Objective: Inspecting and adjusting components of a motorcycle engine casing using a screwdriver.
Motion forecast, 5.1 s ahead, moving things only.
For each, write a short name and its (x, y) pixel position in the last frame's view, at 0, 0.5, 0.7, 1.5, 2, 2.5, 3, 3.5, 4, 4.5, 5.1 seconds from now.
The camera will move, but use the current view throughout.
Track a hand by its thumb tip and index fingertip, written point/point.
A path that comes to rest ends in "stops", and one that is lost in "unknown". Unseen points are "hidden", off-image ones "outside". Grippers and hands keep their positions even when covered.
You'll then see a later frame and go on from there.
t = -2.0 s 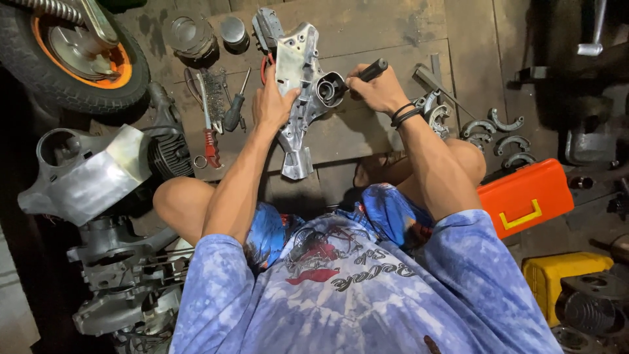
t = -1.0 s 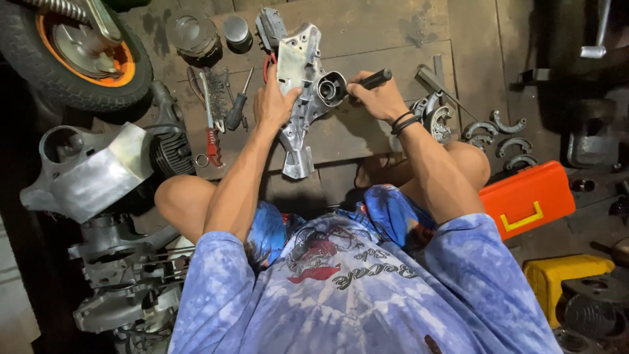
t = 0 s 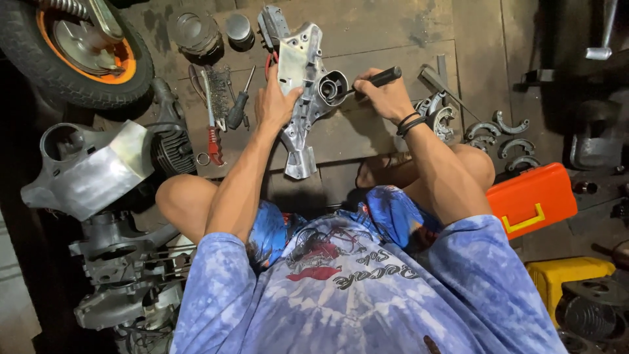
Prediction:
long black-handled screwdriver: (370, 84) (368, 83) (399, 60) (367, 83) (376, 77) (360, 69) (348, 55) (358, 58) (364, 66) (363, 67) (363, 73)
left hand: (301, 88)/(279, 67) (301, 88)/(280, 67) (300, 88)/(278, 66) (329, 84)/(324, 74) (333, 84)/(334, 83) (323, 83)/(314, 92) (316, 79)/(313, 92) (303, 80)/(300, 93) (287, 88)/(263, 70) (300, 98)/(280, 88) (303, 97)/(281, 89)
right hand: (358, 82)/(355, 87) (355, 82)/(356, 84) (389, 54)/(391, 62) (353, 84)/(355, 81) (372, 76)/(366, 70) (382, 53)/(403, 37) (338, 79)/(340, 66) (342, 57)/(348, 63) (347, 69)/(352, 74) (347, 73)/(354, 74) (345, 82)/(353, 80)

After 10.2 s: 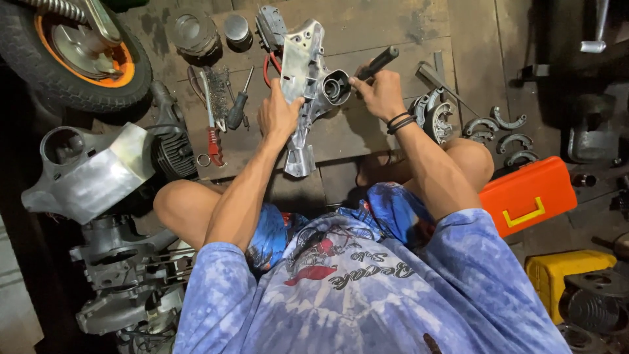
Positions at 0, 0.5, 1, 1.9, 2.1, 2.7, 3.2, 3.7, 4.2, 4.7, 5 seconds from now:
long black-handled screwdriver: (368, 72) (362, 75) (362, 77) (365, 73) (363, 76) (364, 76) (364, 77) (365, 76) (359, 82) (365, 76) (358, 85)

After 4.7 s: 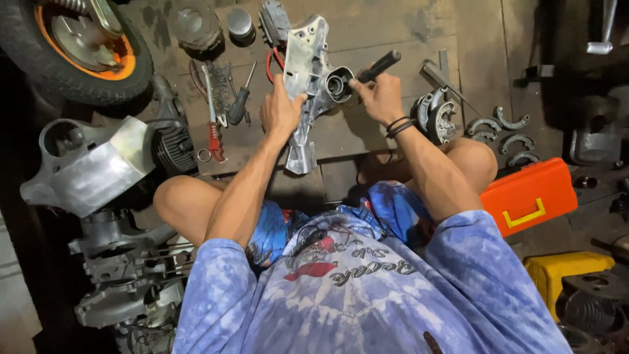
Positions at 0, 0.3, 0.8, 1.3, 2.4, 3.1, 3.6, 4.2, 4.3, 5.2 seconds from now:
long black-handled screwdriver: (368, 75) (360, 83) (367, 81) (363, 87) (365, 90) (361, 84) (365, 83) (363, 78) (364, 74) (362, 72)

